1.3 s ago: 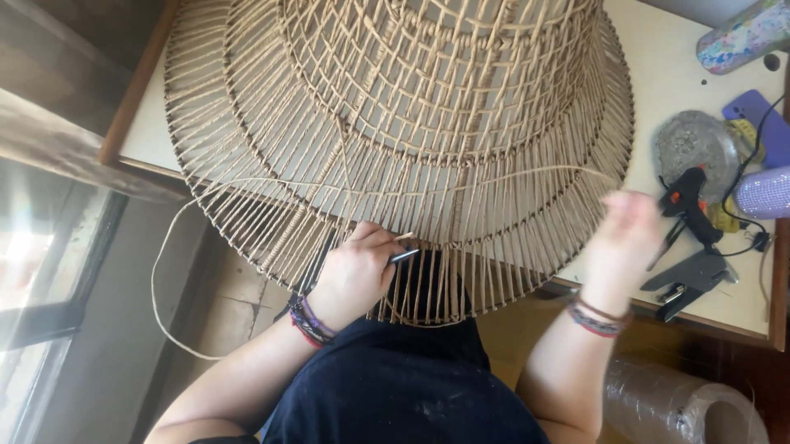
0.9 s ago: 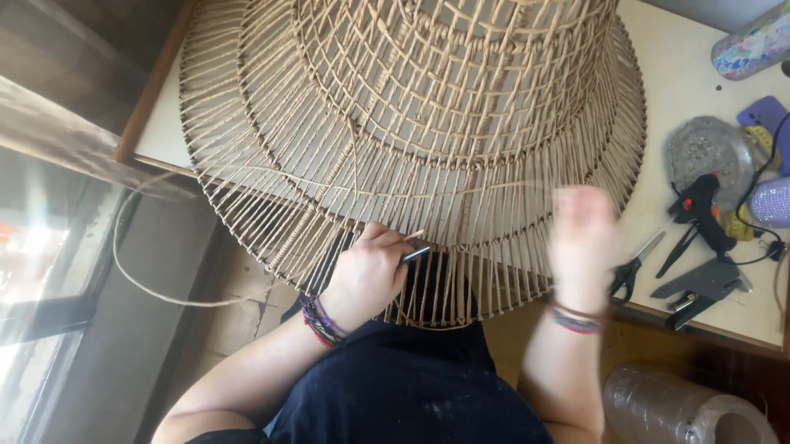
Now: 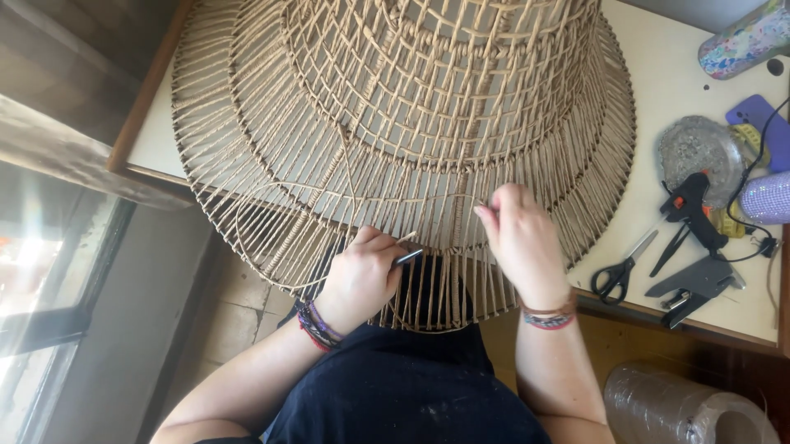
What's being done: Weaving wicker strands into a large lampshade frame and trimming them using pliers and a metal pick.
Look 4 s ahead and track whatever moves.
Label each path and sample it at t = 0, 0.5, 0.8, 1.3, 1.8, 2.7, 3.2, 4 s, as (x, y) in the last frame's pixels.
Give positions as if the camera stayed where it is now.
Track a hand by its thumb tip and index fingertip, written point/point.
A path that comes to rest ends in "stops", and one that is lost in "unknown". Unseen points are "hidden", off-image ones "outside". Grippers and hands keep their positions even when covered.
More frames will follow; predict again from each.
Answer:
long loose wicker strand: (413, 201) (423, 201) (485, 193) (468, 195) (472, 192) (501, 189) (506, 190) (509, 181)
metal pick: (406, 258) (403, 259) (405, 258) (401, 259) (401, 259) (347, 256) (295, 232) (288, 223)
left hand: (397, 264)/(399, 261) (394, 266)/(398, 262) (395, 266)/(398, 262) (391, 268)/(393, 264) (389, 268)/(392, 264) (357, 253)/(376, 243) (310, 229)/(301, 187) (307, 223)/(292, 176)
right hand: (480, 209)/(496, 206) (474, 202)/(479, 204) (541, 188)/(546, 192) (491, 199)/(494, 204) (480, 191)/(505, 206) (513, 175)/(536, 208) (523, 186)/(522, 193) (523, 183)/(527, 188)

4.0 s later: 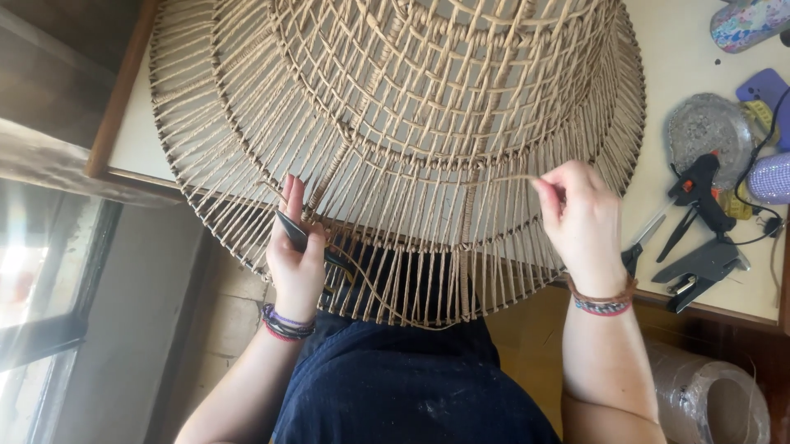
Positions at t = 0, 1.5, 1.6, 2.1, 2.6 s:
long loose wicker strand: (525, 178) (522, 177) (540, 180) (534, 193) (479, 214)
metal pick: (293, 231) (365, 255) (319, 253) (283, 207) (223, 145)
left hand: (312, 230)/(294, 181) (359, 252)/(380, 205) (317, 253)/(318, 197) (294, 221)/(270, 158) (226, 162)/(220, 103)
right hand: (540, 179)/(545, 184) (534, 170)/(542, 179) (534, 184)/(557, 181) (517, 203)/(546, 203) (463, 235)/(493, 225)

